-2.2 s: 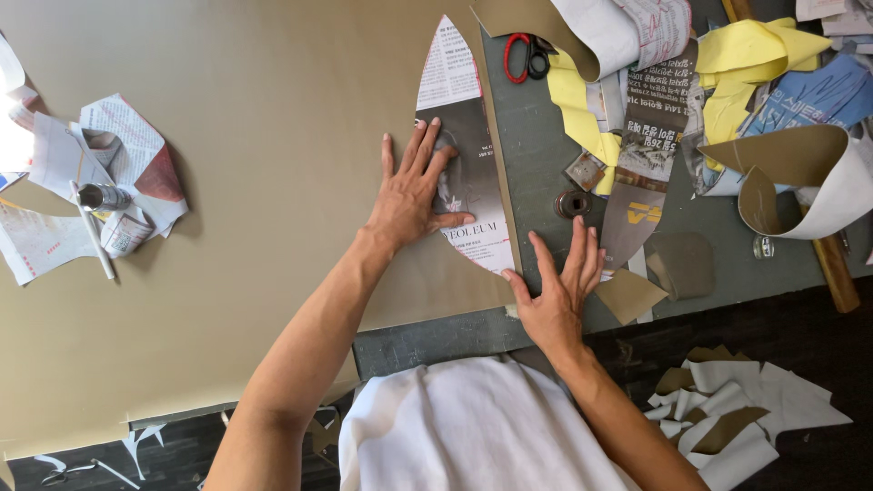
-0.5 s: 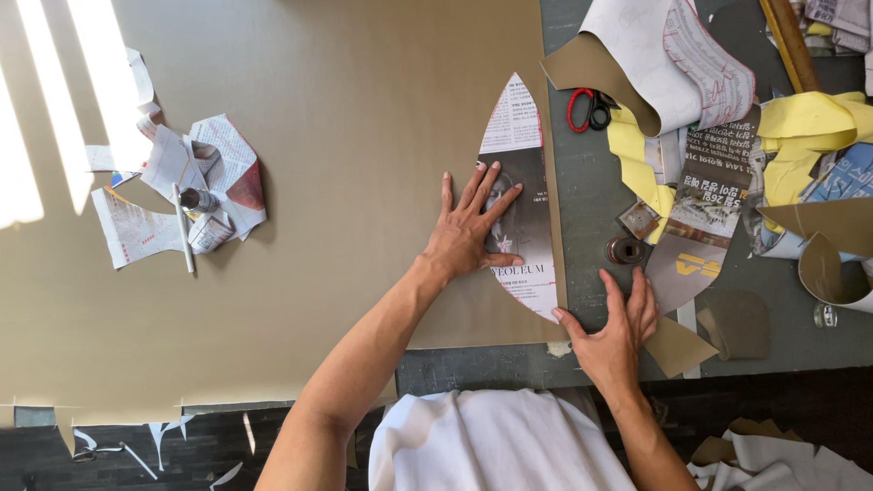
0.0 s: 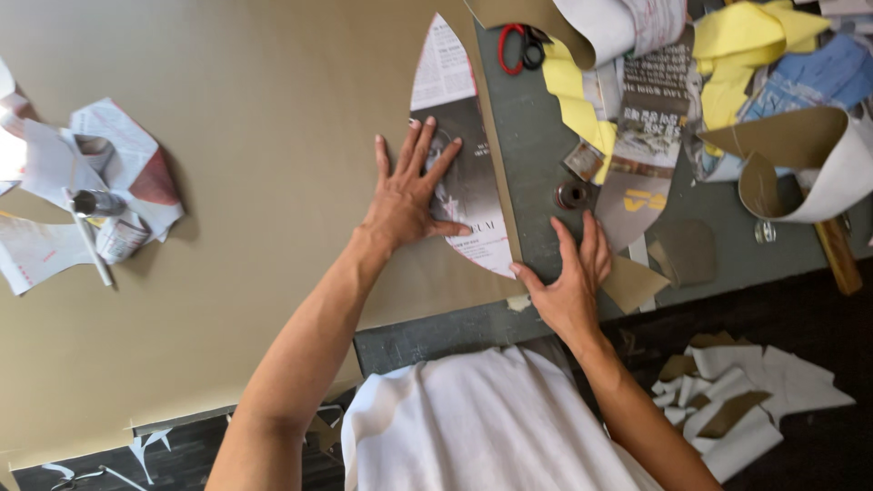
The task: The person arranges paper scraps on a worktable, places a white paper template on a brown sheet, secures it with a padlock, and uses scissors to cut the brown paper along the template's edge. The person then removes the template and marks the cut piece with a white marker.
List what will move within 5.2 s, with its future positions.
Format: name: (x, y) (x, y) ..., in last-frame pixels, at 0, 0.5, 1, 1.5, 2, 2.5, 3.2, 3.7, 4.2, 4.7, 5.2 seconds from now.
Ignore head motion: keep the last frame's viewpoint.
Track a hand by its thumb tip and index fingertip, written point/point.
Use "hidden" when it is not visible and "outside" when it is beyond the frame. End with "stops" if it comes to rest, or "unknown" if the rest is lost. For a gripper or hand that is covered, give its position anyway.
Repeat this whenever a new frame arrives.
leaf-shaped newspaper template: (461, 145) (461, 141) (460, 148) (457, 165) stops
round dark metal socket weight: (570, 195) (570, 195) (578, 195) (531, 220) (476, 238) stops
metal padlock: (585, 160) (585, 160) (585, 160) (585, 160) (554, 152) (517, 143) (407, 95) (400, 111) stops
red and black scissors: (524, 44) (524, 44) (524, 44) (524, 44) (524, 44) (524, 44) (524, 44) (524, 44) (525, 48) (503, 95) (548, 194)
curved brown and white cut piece: (580, 25) (580, 25) (580, 25) (580, 25) (580, 25) (580, 25) (580, 25) (580, 25) (580, 25) outside outside
curved paper pattern with red markings: (657, 23) (657, 23) (657, 23) (657, 23) (657, 23) (657, 23) (657, 23) (657, 23) (657, 23) (657, 23) outside
left hand: (466, 243)/(458, 140) (469, 245)/(458, 140) (467, 246)/(458, 143) (465, 246)/(455, 142) (457, 248)/(449, 141) (455, 245)/(423, 130) (453, 242)/(414, 129) (459, 236)/(415, 126) outside outside (532, 1)/outside
right hand: (517, 269)/(556, 222) (532, 259)/(564, 224) (553, 193)/(602, 169) (510, 224)/(532, 180) (568, 198)/(547, 159) (531, 175)/(527, 122) (430, 123)/(458, 91) (500, 98)/(514, 75) (524, 60)/(529, 37) (497, 102)/(509, 71) (537, 219)/(551, 193)

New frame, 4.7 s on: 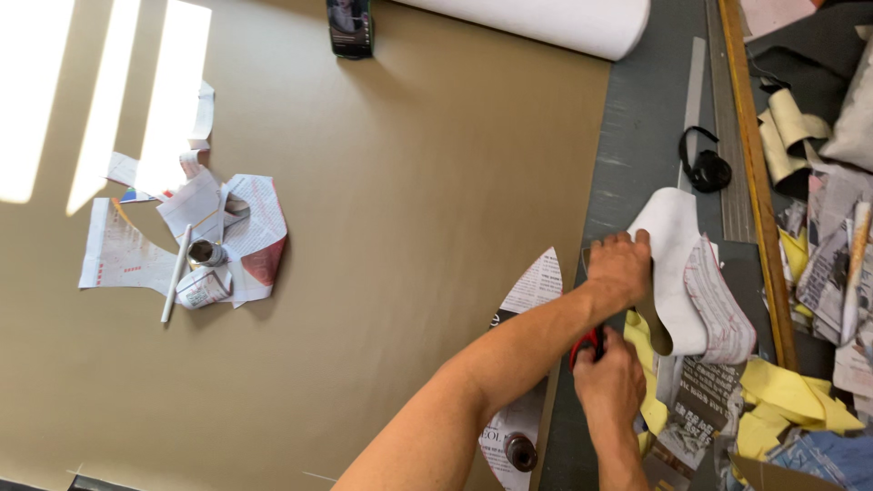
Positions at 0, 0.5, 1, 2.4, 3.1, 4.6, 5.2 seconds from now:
red and black scissors: (589, 341) (581, 430) (586, 468) (615, 455) (615, 455) outside outside
curved brown and white cut piece: (666, 266) (669, 260) (673, 265) (685, 303) stops
curved paper pattern with red markings: (716, 303) (711, 302) (720, 306) (729, 327) stops
left hand: (637, 276)/(633, 241) (638, 292)/(639, 253) (629, 272)/(635, 241) (530, 313)/(546, 289) (512, 310)/(526, 279) outside outside
right hand: (588, 348)/(605, 330) (566, 452)/(584, 431) outside/(596, 481) (528, 337)/(563, 315) (572, 415)/(589, 400) outside outside

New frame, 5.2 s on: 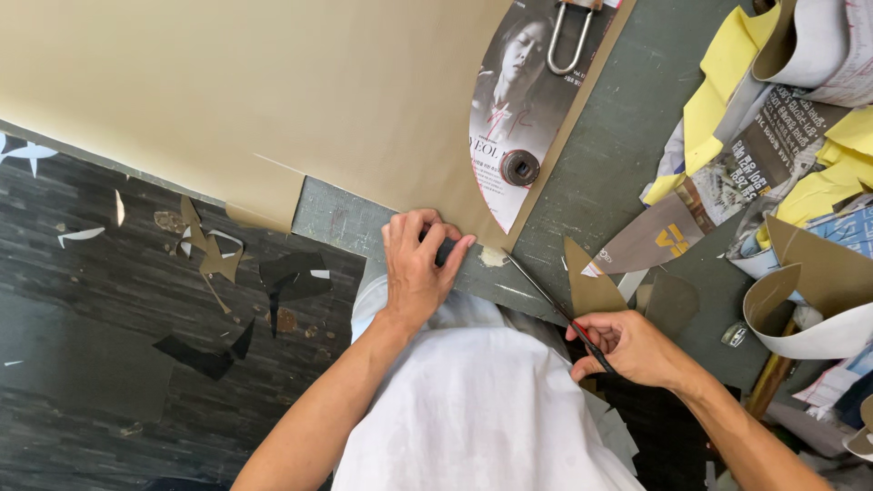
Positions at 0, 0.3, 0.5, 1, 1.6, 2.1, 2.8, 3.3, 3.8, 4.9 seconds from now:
red and black scissors: (566, 318) (568, 319) (567, 317) (568, 320) (557, 316) (547, 312) (524, 297) (512, 291) (501, 279) (490, 268)
left hand: (472, 241)/(457, 236) (474, 244)/(458, 239) (473, 244)/(457, 239) (474, 245)/(459, 240) (475, 245)/(459, 240) (473, 246)/(457, 241) (472, 247)/(457, 241) (470, 248)/(456, 241) (469, 247)/(456, 241) (444, 224)/(445, 203)
right hand: (572, 377)/(573, 345) (572, 376)/(574, 344) (568, 374)/(571, 345) (564, 373)/(570, 347) (552, 368)/(560, 344) (536, 364)/(549, 341) (514, 351)/(526, 331) (496, 341)/(511, 324) (481, 327)/(498, 314) (454, 311)/(476, 305)

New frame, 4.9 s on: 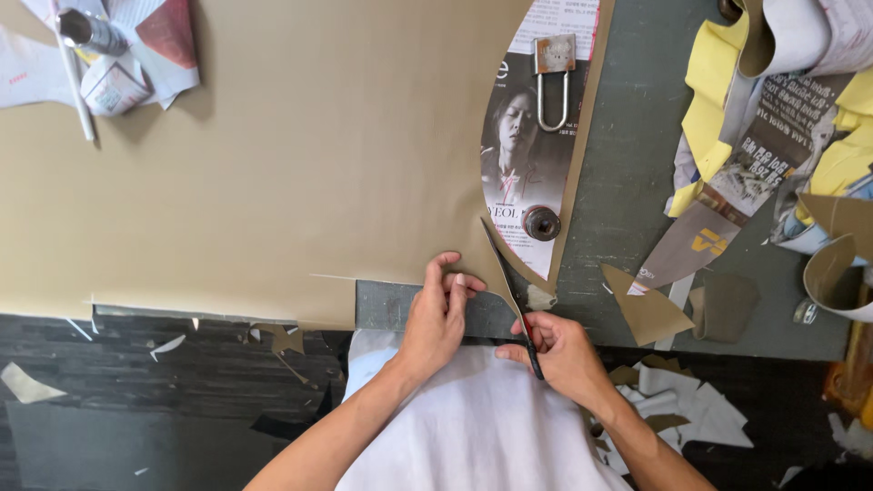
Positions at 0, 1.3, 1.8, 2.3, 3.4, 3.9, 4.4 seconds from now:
red and black scissors: (517, 308) (493, 260) (489, 263) (481, 229) (480, 167) (490, 124) (494, 103)
left hand: (462, 281)/(457, 259) (459, 268)/(463, 288) (437, 293)/(447, 298) (429, 308)/(431, 325) (423, 313)/(423, 327) (423, 313)/(423, 328) (430, 305)/(440, 304)
right hand: (497, 354)/(517, 340) (466, 324)/(476, 303) (456, 305)/(470, 295) (443, 275)/(461, 269) (432, 196)/(448, 201) (442, 154)/(453, 165) (449, 123)/(458, 137)

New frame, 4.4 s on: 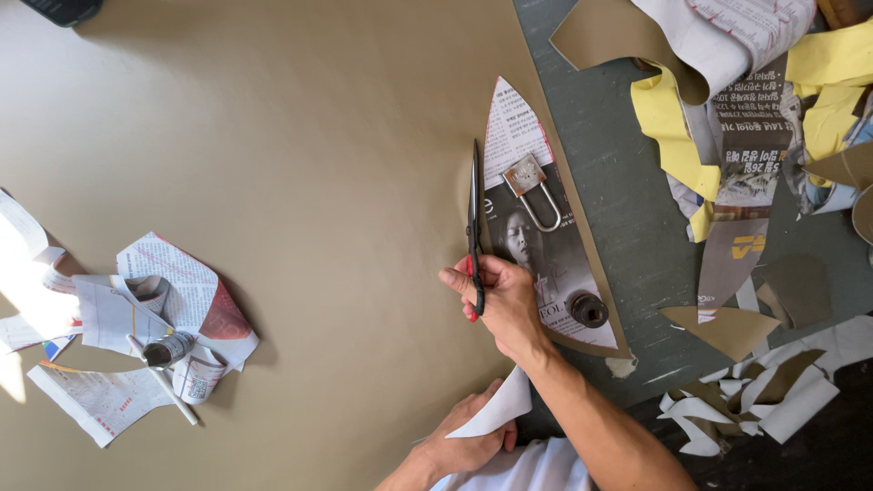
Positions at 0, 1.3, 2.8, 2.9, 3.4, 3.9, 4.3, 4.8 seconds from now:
red and black scissors: (473, 237) (469, 176) (613, 254) (609, 266) (586, 224) (583, 215) stops
left hand: (499, 421)/(507, 414) (507, 401)/(515, 404) (503, 173)/(514, 147) (506, 151)/(516, 118) (498, 151)/(515, 112) stops
right hand: (445, 273)/(457, 275) (440, 206)/(446, 216) (604, 306)/(609, 290) (603, 312)/(608, 296) (572, 269)/(577, 261) (569, 260)/(575, 253) stops

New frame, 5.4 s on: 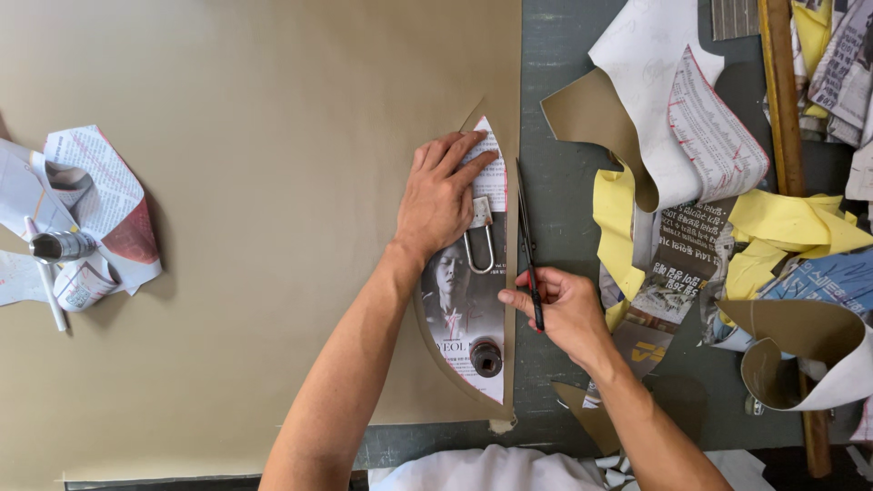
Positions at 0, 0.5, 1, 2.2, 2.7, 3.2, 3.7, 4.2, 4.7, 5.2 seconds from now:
metal padlock: (480, 224) (480, 224) (480, 224) (480, 224) (480, 224) (480, 224) (480, 224) (487, 210) (578, 238) (604, 255)
red and black scissors: (529, 254) (530, 239) (532, 220) (536, 190) (536, 177) (539, 175) (556, 308) (602, 369) (607, 390) (627, 411)
left hand: (465, 180)/(491, 152) (462, 181)/(488, 152) (463, 178)/(487, 146) (463, 179)/(485, 145) (461, 181)/(483, 145) (461, 182)/(482, 146) (392, 107)/(405, 93) (467, 229)/(508, 194) (546, 230)/(595, 221) (432, 279)/(429, 255)
right hand: (504, 295)/(516, 289) (508, 285)/(520, 276) (511, 269)/(523, 262) (528, 244)/(539, 231) (529, 231)/(541, 218) (532, 225)/(543, 213) (541, 358)/(553, 341) (570, 411)/(599, 389) (589, 436)/(620, 400) (495, 369)/(497, 338)

